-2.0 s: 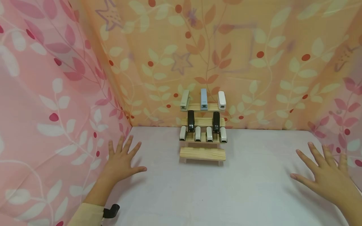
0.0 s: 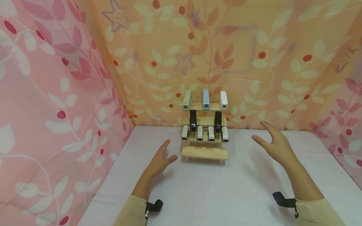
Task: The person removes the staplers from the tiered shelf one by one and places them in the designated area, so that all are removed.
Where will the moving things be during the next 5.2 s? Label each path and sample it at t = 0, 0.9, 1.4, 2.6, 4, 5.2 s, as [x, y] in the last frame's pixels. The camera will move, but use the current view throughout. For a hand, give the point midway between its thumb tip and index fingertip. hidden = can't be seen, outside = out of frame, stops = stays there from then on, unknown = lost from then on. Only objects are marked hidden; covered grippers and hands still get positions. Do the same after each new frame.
white stapler: [224, 99] [224, 99] [224, 99] [224, 99] [229, 101] [251, 123]
left hand: [172, 148] [181, 150] [184, 152] stops
right hand: [258, 129] [241, 113] [233, 105] [222, 102] [233, 104] [256, 129]

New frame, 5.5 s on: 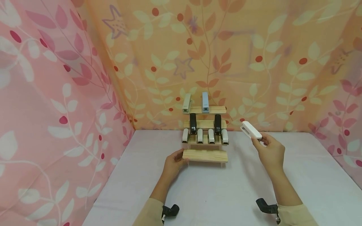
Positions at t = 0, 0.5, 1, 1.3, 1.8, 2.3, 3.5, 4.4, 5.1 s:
white stapler: [251, 131] [251, 135] [249, 140] [249, 143] [248, 145] [247, 146] stops
right hand: [256, 136] [255, 141] [252, 145] [252, 147] [252, 149] [249, 153] [248, 155] [247, 146] [237, 125]

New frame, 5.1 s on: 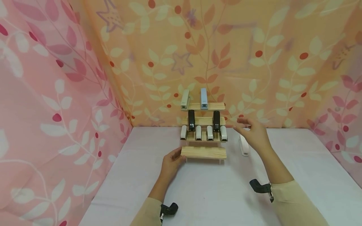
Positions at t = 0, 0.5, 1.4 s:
right hand: [236, 122] [221, 106] [205, 102]

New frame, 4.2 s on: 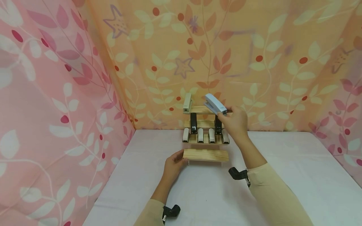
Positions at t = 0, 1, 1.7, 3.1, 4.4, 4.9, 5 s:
light blue stapler: [215, 104] [249, 120] [262, 131] [264, 145] [261, 147] stops
right hand: [221, 110] [256, 130] [269, 140] [269, 152] [263, 159] stops

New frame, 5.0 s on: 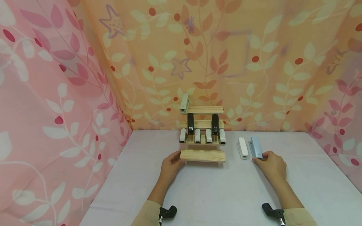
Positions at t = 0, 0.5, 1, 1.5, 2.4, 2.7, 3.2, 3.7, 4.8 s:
right hand: [259, 160] [260, 156] [263, 146] [256, 139] [232, 117] [219, 110] [199, 106] [188, 107] [181, 109]

